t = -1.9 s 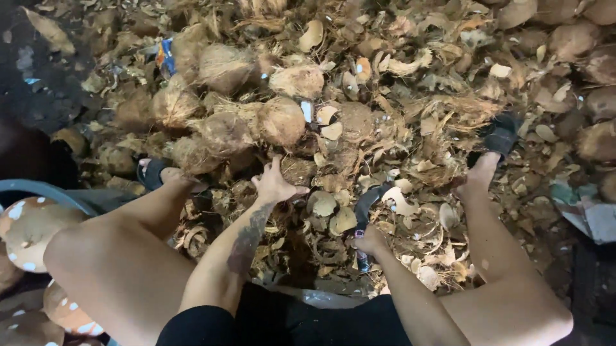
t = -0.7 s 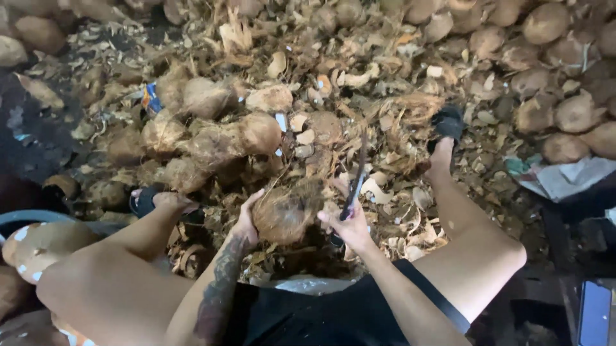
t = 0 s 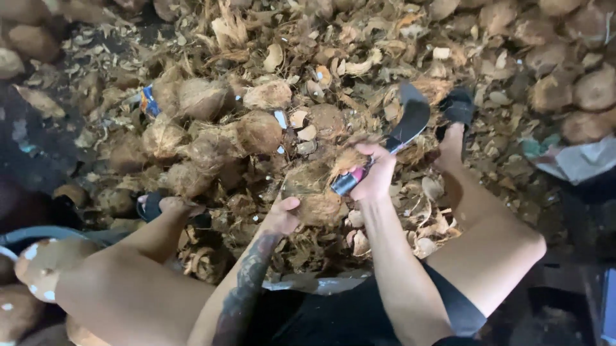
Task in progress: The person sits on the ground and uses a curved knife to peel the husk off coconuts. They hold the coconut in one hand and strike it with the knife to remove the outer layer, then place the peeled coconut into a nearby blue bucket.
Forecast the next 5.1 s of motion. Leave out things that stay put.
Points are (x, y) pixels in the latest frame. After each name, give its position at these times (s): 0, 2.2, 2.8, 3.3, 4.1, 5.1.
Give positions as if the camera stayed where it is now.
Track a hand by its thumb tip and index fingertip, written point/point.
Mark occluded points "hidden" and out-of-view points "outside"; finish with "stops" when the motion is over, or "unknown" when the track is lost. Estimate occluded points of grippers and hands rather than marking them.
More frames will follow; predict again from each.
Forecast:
curved knife: (393, 142) (316, 253) (322, 244) (313, 244) (363, 211) (340, 246)
brown coconut: (312, 193) (275, 213) (273, 207) (265, 209) (267, 199) (270, 204)
left hand: (296, 204)/(307, 186) (258, 202)/(269, 194) (254, 194)/(273, 191) (241, 195)/(264, 193) (232, 187)/(263, 183) (244, 196)/(264, 188)
right hand: (360, 144)/(366, 150) (320, 277)/(322, 279) (326, 272)/(327, 271) (320, 270)/(323, 271) (348, 243)/(349, 240) (333, 267)/(336, 269)

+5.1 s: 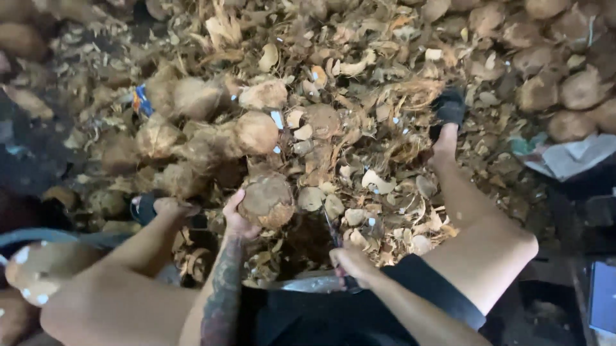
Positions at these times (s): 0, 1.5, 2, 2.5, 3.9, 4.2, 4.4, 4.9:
curved knife: (336, 242) (334, 205) (323, 216) (311, 236) (328, 199) (310, 238) (320, 216) (324, 232)
brown coconut: (267, 200) (264, 196) (262, 200) (260, 197) (265, 195) (265, 196) (261, 189) (255, 189)
left hand: (241, 192)/(261, 184) (233, 183)/(261, 180) (235, 182)/(263, 179) (227, 186)/(257, 181) (235, 184)/(259, 182) (243, 184)/(256, 183) (229, 179)/(249, 173) (223, 179)/(247, 174)
right hand: (329, 262)/(332, 264) (333, 256)/(340, 256) (328, 257)/(332, 260) (315, 264)/(317, 266) (325, 242)/(332, 246) (312, 260)/(314, 264) (316, 249)/(325, 261) (321, 259)/(323, 259)

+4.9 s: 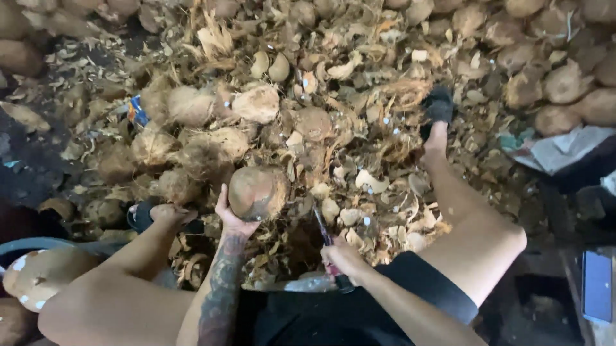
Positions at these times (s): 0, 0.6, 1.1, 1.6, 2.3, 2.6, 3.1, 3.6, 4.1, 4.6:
curved knife: (324, 234) (324, 215) (321, 233) (315, 236) (329, 239) (409, 249) (332, 211) (330, 222) (321, 215) (322, 236)
brown coconut: (256, 193) (263, 201) (267, 195) (267, 201) (261, 196) (265, 203) (264, 202) (270, 210) (261, 203) (271, 206)
left hand: (225, 183)/(248, 178) (233, 186)/(265, 185) (227, 185)/(260, 178) (246, 182)/(262, 185) (231, 192)/(255, 180) (247, 194)/(258, 190) (245, 184)/(260, 187) (252, 191)/(265, 193) (233, 186)/(256, 183) (248, 189)/(262, 189)
right hand: (322, 261)/(324, 261) (332, 254)/(334, 260) (327, 261)/(327, 266) (319, 262)/(323, 267) (325, 263)/(327, 268) (329, 250)/(332, 251) (320, 249)/(321, 250) (322, 251)/(326, 261) (326, 258)/(329, 266) (325, 261)/(328, 270)

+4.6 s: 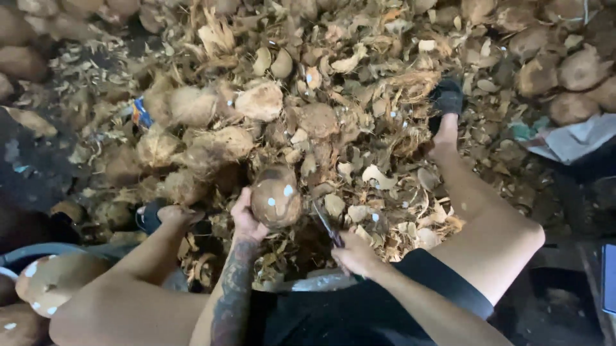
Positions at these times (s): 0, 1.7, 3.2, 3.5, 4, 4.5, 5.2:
curved knife: (329, 228) (331, 240) (406, 262) (333, 215) (303, 232) (304, 244) (306, 244)
brown coconut: (276, 199) (269, 197) (270, 207) (263, 202) (270, 203) (266, 207) (267, 200)
left hand: (252, 184)/(267, 182) (242, 178)/(262, 179) (251, 186)/(270, 193) (229, 190)/(257, 182) (248, 192)/(265, 189) stops
right hand: (333, 253)/(337, 261) (325, 261)/(326, 260) (333, 250)/(334, 250) (337, 250)/(339, 257) (315, 262)/(312, 257) (304, 269)/(310, 256) (317, 276)/(317, 257)

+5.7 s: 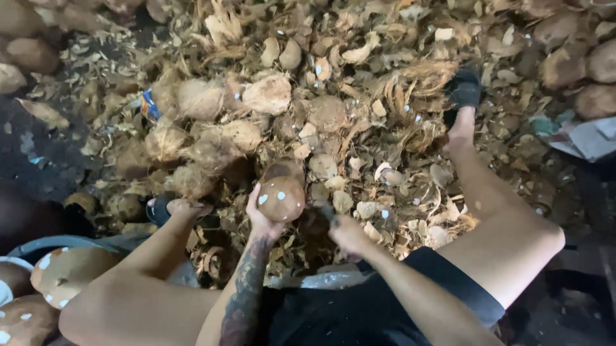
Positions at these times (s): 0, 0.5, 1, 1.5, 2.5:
curved knife: (331, 219) (372, 200) hidden hidden hidden
brown coconut: (281, 199) (305, 228) (294, 168) outside outside
left hand: (258, 184)/(275, 184) (300, 205)/(306, 208) (259, 153)/(274, 151) outside outside
right hand: (328, 243)/(328, 239) (358, 217)/(373, 210) (265, 183)/(291, 155) outside outside

